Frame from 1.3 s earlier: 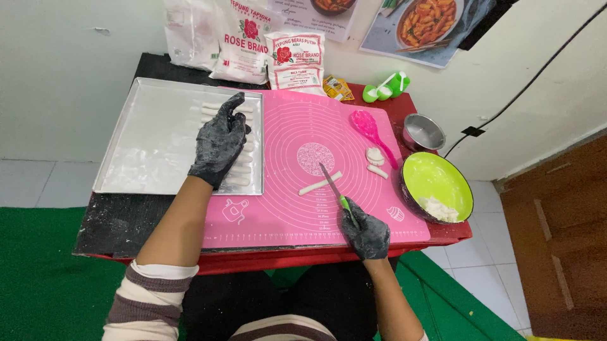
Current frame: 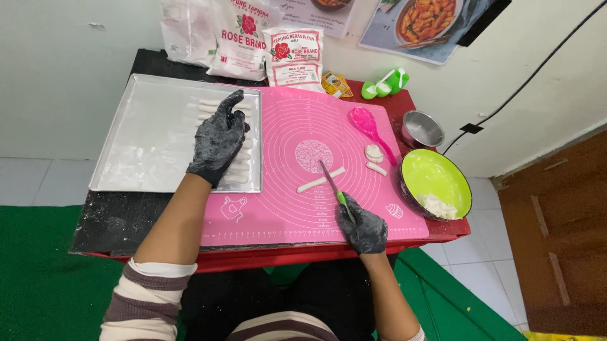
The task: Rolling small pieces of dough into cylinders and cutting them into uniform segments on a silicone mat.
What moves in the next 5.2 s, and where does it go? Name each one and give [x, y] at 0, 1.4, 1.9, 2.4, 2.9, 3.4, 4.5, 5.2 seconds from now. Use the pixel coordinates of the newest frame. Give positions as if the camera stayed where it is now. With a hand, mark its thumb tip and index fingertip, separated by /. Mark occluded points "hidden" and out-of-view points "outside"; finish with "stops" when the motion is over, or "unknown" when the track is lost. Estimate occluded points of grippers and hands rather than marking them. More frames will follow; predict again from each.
green-handled knife: [337, 192] [320, 199] [319, 201] [316, 202] [391, 185] [372, 176] [362, 159] [362, 159]
white dough segment: [338, 172] [338, 172] [338, 172] [338, 172] [338, 172] [338, 172] [324, 160] [332, 142]
short white dough piece: [303, 188] [303, 188] [303, 188] [299, 191] [337, 189] stops
left hand: [239, 116]/[241, 97] [243, 117]/[245, 100] [242, 117]/[244, 99] [243, 117]/[244, 99] [244, 118]/[246, 100] [244, 118]/[247, 101] [240, 113]/[239, 93] [152, 76]/[141, 56]
right hand: [341, 210]/[343, 194] [325, 219]/[325, 201] [324, 222]/[325, 206] [320, 224]/[323, 209] [387, 198]/[397, 193] [366, 185]/[372, 173] [323, 163]/[317, 151] [336, 134]/[335, 127]

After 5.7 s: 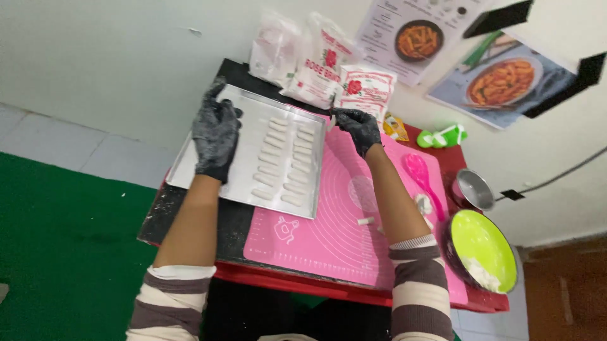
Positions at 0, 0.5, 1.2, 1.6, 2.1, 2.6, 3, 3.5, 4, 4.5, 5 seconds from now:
white dough segment: [332, 122] [317, 118] [301, 117] [303, 121] stops
white dough segment: [366, 221] [366, 221] [366, 221] [366, 221] [366, 221] [366, 221] [366, 221] [362, 218] [372, 209] [357, 168] [291, 106]
left hand: [226, 98]/[223, 83] [214, 93]/[212, 76] [214, 96]/[208, 78] [214, 93]/[210, 81] [214, 94]/[209, 78] [218, 96]/[211, 80] [224, 99]/[220, 84] [221, 99]/[218, 84] [224, 99]/[218, 85] [226, 101]/[222, 84] [235, 106]/[232, 91]
right hand: [337, 114]/[340, 108] [316, 110]/[318, 104] [302, 116]/[303, 109] [305, 115]/[296, 113] [312, 121]/[292, 107] [317, 119]/[311, 109] [358, 169]/[348, 159] [360, 222]/[359, 213] [374, 204]/[369, 196] [357, 167]/[355, 157] [294, 105]/[297, 98]

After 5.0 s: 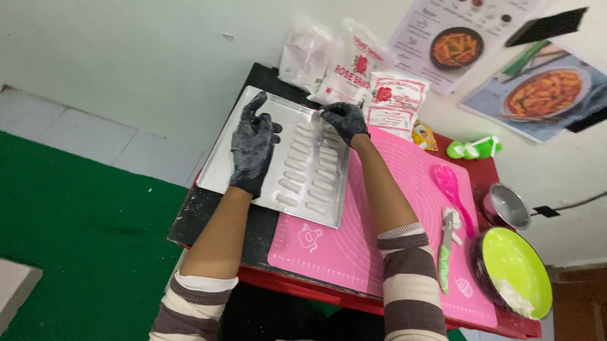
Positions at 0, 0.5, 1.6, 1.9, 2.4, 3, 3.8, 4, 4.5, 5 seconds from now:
left hand: [266, 114]/[264, 98] [270, 115]/[267, 105] [271, 112]/[265, 102] [270, 111]/[264, 101] [269, 111]/[267, 100] [269, 112]/[270, 99] [274, 120]/[280, 104] [274, 120]/[276, 103] [259, 118]/[265, 101] [260, 118]/[266, 99]
right hand: [321, 112]/[325, 106] [309, 116]/[312, 109] [309, 109]/[318, 113] [306, 112]/[312, 120] [315, 107]/[321, 118] [317, 111]/[322, 109] [394, 121]/[385, 118] [454, 168]/[452, 150] [482, 241]/[478, 219] [434, 254]/[431, 235]

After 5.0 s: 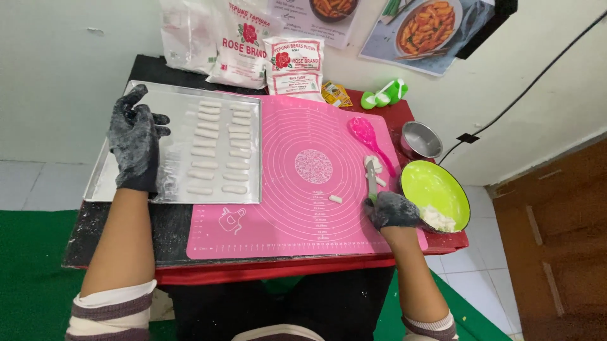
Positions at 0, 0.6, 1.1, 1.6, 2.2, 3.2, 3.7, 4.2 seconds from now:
green-handled knife: [373, 195] [292, 223] [275, 221] stops
right hand: [354, 200]/[349, 183] [301, 233]/[301, 213] [273, 190]/[268, 179] [290, 177]/[292, 173] [278, 180]/[281, 177] [297, 173]/[304, 171] [345, 193]/[344, 190] [334, 201]/[334, 195]

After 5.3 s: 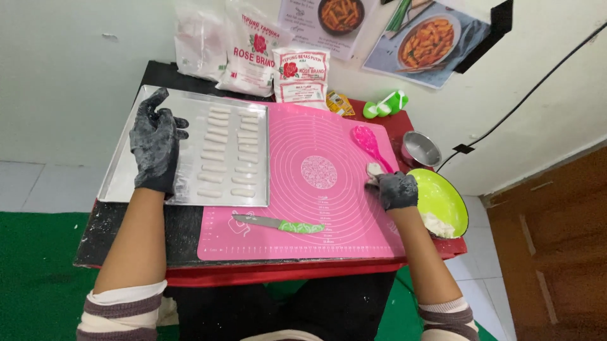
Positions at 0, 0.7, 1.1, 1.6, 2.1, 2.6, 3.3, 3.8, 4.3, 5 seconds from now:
thin white dough stick: [373, 182] [382, 163] hidden hidden hidden hidden hidden hidden hidden hidden
white dough lump: [375, 170] [375, 170] [372, 167] [383, 153] [362, 145] [346, 149] [322, 146] [332, 148] stops
left hand: [163, 110]/[164, 93] [165, 111]/[166, 93] [161, 110]/[162, 91] [163, 108]/[163, 91] [208, 105]/[201, 82] [312, 132]/[310, 117] [316, 137]/[307, 135] [337, 142]/[323, 137] [339, 145]/[330, 139] [313, 139]/[324, 138]
right hand: [376, 190]/[377, 182] [383, 164]/[383, 158] [367, 173]/[375, 158] [370, 154]/[373, 147] [372, 128]/[346, 128] [332, 138]/[328, 133] [355, 128]/[324, 119] [337, 136]/[328, 128] [332, 143]/[321, 139] [327, 141]/[320, 142]

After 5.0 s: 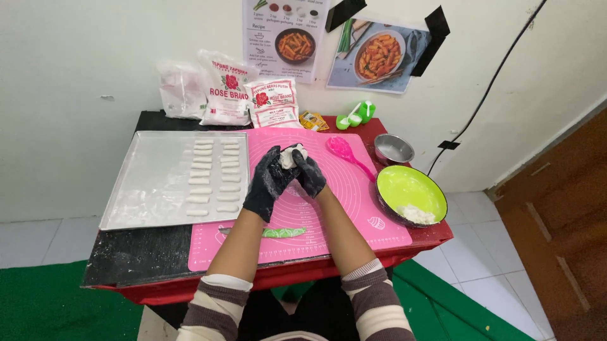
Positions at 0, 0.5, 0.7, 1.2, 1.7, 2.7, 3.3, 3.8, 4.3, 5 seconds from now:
left hand: [278, 149]/[290, 147] [281, 147]/[293, 146] [279, 148]/[292, 146] [279, 147]/[286, 148] [280, 148]/[289, 149] [282, 146]/[288, 148] [285, 145]/[296, 148] [296, 148]/[294, 145] [297, 147]/[294, 149] [277, 143]/[288, 145]
right hand: [292, 149]/[288, 152] [290, 152]/[291, 155] [288, 152]/[289, 153] [280, 155]/[287, 151] [292, 152]/[283, 161] [282, 156]/[287, 156] [294, 149]/[293, 159] [300, 144]/[293, 151] [304, 144]/[293, 146] [392, 183]/[397, 179]

